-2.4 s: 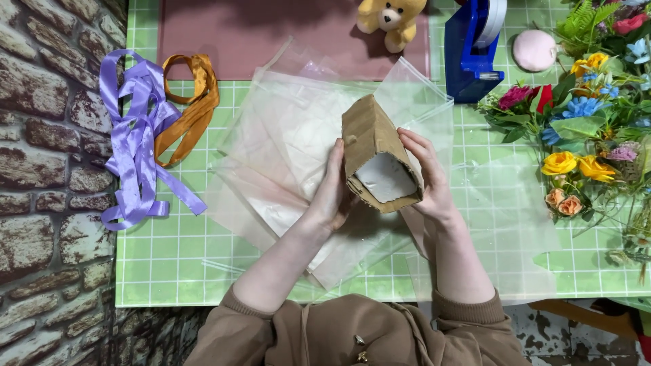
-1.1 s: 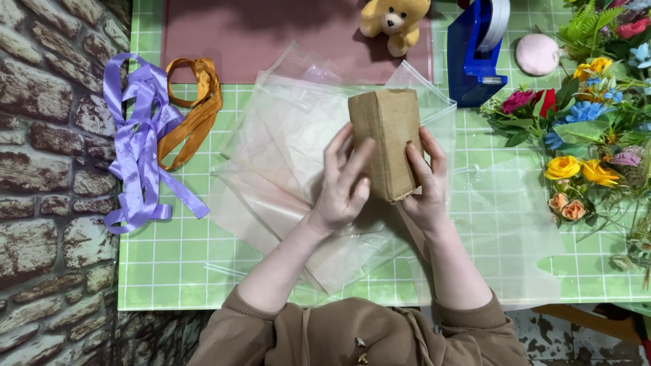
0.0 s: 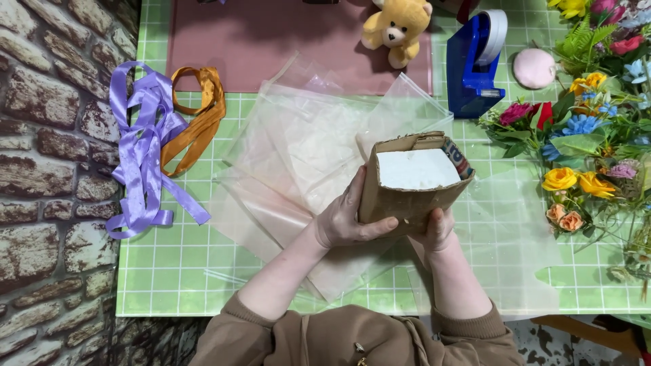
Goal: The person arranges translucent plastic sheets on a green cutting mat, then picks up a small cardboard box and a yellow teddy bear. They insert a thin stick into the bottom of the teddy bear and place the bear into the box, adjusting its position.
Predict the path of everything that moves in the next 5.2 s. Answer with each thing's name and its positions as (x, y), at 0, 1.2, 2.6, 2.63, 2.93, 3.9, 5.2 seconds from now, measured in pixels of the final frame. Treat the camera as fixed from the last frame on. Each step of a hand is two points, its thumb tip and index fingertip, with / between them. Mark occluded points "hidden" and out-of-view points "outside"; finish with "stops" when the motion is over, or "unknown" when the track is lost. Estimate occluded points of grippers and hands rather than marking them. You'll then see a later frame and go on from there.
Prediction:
cardboard box with white foam: (413, 188) (416, 195) (383, 151) (379, 149) (366, 138) (361, 140) (354, 156)
yellow teddy bear: (396, 30) (396, 30) (396, 30) (396, 30) (396, 30) (396, 30) (394, 104)
left hand: (391, 216)/(390, 208) (382, 226)/(397, 235) (371, 187)/(337, 128) (369, 184)/(335, 128) (355, 169)/(331, 123) (342, 169)/(330, 125) (342, 169)/(332, 124)
right hand: (438, 210)/(435, 173) (423, 211)/(443, 212) (388, 185)/(428, 157) (387, 182)/(425, 152) (384, 177)/(410, 142) (399, 64)/(423, 39) (423, 116)/(426, 100)

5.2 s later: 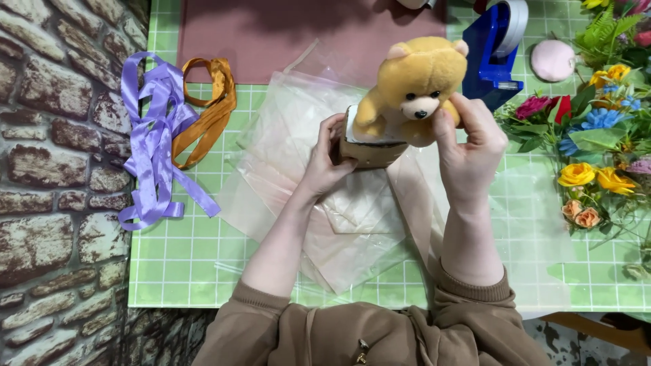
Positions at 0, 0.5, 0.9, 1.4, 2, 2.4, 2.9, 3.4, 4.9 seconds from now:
cardboard box with white foam: (368, 148) (373, 147) (405, 151) stops
yellow teddy bear: (412, 94) (412, 90) (405, 97) (401, 100) (403, 103) (404, 103) (405, 99) (401, 101) (392, 108)
round pink pouch: (553, 60) (553, 60) (553, 60) (553, 60) (553, 60) (553, 60) (602, 21) (566, 36) (566, 36)
left hand: (354, 162)/(345, 115) (356, 164)/(345, 116) (374, 159)/(342, 85) (382, 127)/(372, 87) (382, 129)/(374, 96) (382, 130)/(374, 96) (384, 128)/(372, 94) (363, 125)/(360, 81) (380, 154)/(357, 99)
right hand: (442, 106)/(446, 90) (404, 133)/(439, 94) (400, 136)/(431, 97) (483, 115)/(492, 93) (583, 91)/(581, 79) (575, 89)/(582, 86) (650, 40)/(648, 36) (412, 144)/(420, 96) (568, 90)/(580, 76)

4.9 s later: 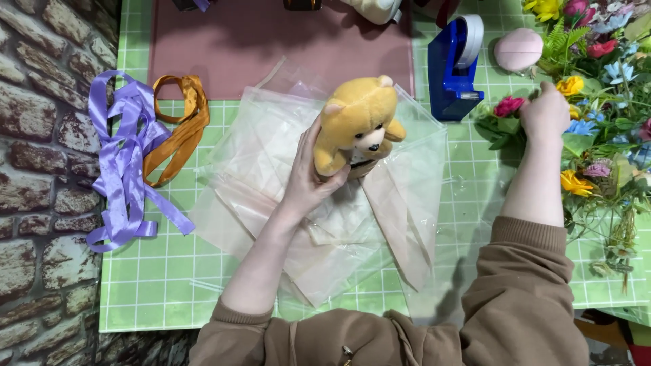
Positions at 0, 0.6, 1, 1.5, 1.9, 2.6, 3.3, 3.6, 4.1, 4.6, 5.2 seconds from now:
yellow teddy bear: (356, 123) (356, 127) (355, 127) (354, 126) (354, 127) (355, 125) (359, 124) (357, 124) (355, 120) (341, 113) (345, 137)
thin wooden stick: hidden hidden hidden hidden hidden hidden hidden hidden hidden (425, 135) (425, 161)
magenta and red flower sprig: (509, 113) (509, 113) (509, 113) (533, 108) (625, 99) (537, 57) (537, 57) (537, 57) (504, 65) (483, 71) (483, 71)
yellow flower sprig: (570, 89) (570, 89) (570, 89) (569, 89) (585, 86) (564, 91) stops
blue flower with leaves: (578, 133) (578, 133) (578, 133) (578, 133) (578, 133) (578, 133) (621, 122) (536, 146) stops
left hand: (347, 167)/(321, 115) (347, 169)/(320, 118) (347, 169)/(320, 118) (346, 169)/(320, 120) (345, 167)/(320, 120) (346, 167)/(320, 119) (348, 168)/(322, 117) (347, 168)/(320, 119) (345, 166)/(315, 116) (336, 183)/(324, 154) (338, 176)/(326, 137)
right hand: (528, 100)/(538, 86) (506, 80)/(503, 71) (534, 72)/(571, 59) (526, 135)/(547, 120) (637, 137)/(634, 145) (573, 124)/(572, 131) (630, 133)/(619, 134) (546, 105)/(536, 102) (500, 103)/(517, 98) (393, 190)/(412, 127) (372, 224)/(411, 144)

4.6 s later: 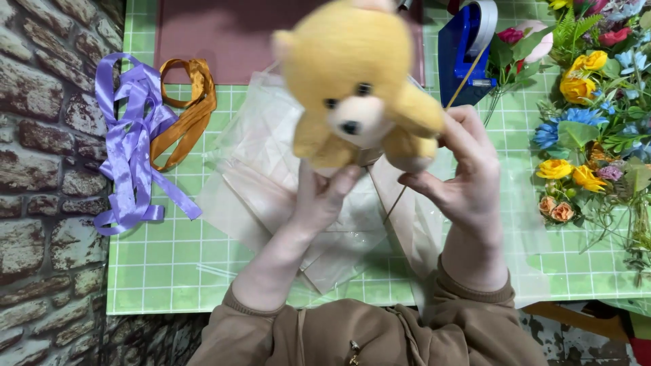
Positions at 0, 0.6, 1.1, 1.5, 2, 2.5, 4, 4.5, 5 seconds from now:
yellow teddy bear: (356, 91) (361, 115) (341, 141) (311, 125) (298, 134) (324, 140) (308, 138) (320, 144) (315, 140)
thin wooden stick: (444, 114) (444, 138) (409, 162) (431, 165) (404, 185) (404, 192) (406, 182) (386, 168) (381, 160)
left hand: (349, 165)/(337, 136) (353, 155)/(340, 116) (338, 166)/(354, 147) (312, 161)/(335, 101) (323, 181)/(313, 116) (359, 193)/(340, 128) (365, 199)/(364, 193) (372, 198)/(371, 192) (372, 192)/(369, 185)
right hand: (408, 171)/(430, 105) (388, 203)/(429, 122) (375, 170)/(384, 147) (436, 176)/(450, 163) (413, 188)/(413, 186) (396, 185)/(395, 183) (397, 171)/(398, 165) (385, 158)/(382, 161) (385, 155)/(380, 157)

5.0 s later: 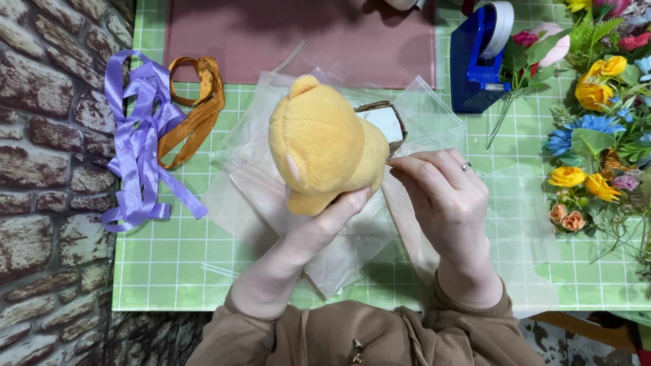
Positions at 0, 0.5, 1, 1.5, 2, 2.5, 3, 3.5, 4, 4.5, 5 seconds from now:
cardboard box with white foam: (384, 123) (384, 123) (384, 123) (384, 123) (384, 123) (369, 135) (370, 137) (370, 139) (369, 148) (376, 144) (403, 177)
yellow teddy bear: (325, 145) (356, 169) (406, 140) (402, 139) (544, 103) (551, 73) (483, 44) (440, 51) (406, 67) (521, 57) (529, 52)
thin wooden stick: (392, 167) hidden hidden hidden hidden (432, 114) (390, 101) (370, 117) (382, 109) (396, 102) (425, 103)
left hand: (382, 199)/(379, 192) (390, 236)/(341, 124) (379, 185)/(351, 130) (372, 182)/(338, 133) (378, 173)/(349, 98) (369, 166)/(347, 117) (368, 167)/(351, 120) (368, 167)/(352, 121) (373, 169)/(355, 125) (370, 178)/(354, 134) (375, 184)/(391, 148)
right hand: (396, 162)/(391, 164) (411, 156)/(406, 159) (401, 174)/(412, 170) (419, 255)/(395, 170) (510, 174)/(523, 111) (540, 132)/(542, 78) (480, 92)/(472, 48) (438, 97)/(449, 36) (407, 114)/(431, 59) (514, 106)/(459, 67) (529, 85)/(481, 55)

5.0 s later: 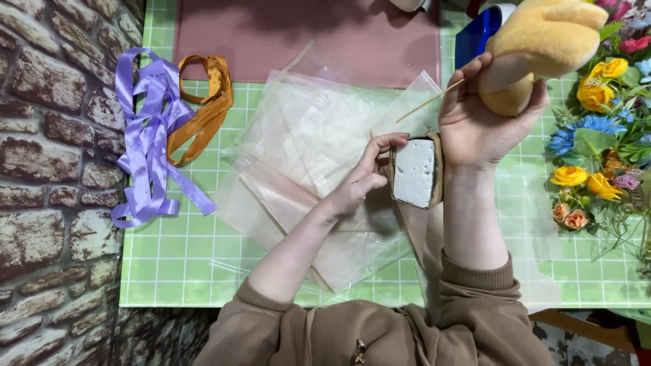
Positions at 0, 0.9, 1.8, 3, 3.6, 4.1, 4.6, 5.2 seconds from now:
cardboard box with white foam: (415, 171) (388, 135) (386, 140) (372, 149) (361, 143) (372, 152) (372, 150) (362, 142)
yellow teddy bear: (539, 49) (564, 55) (484, 72) (424, 89) (418, 112) (419, 95) (426, 97) (415, 119)
left hand: (385, 179)/(401, 143) (386, 164)/(358, 113) stops
right hand: (539, 81)/(491, 52) (569, 102)/(513, 54) (493, 99)/(480, 108) (399, 122)/(421, 93) (396, 134)/(410, 113) (414, 136)/(438, 82) (405, 123)/(412, 103) (409, 129)/(411, 99)

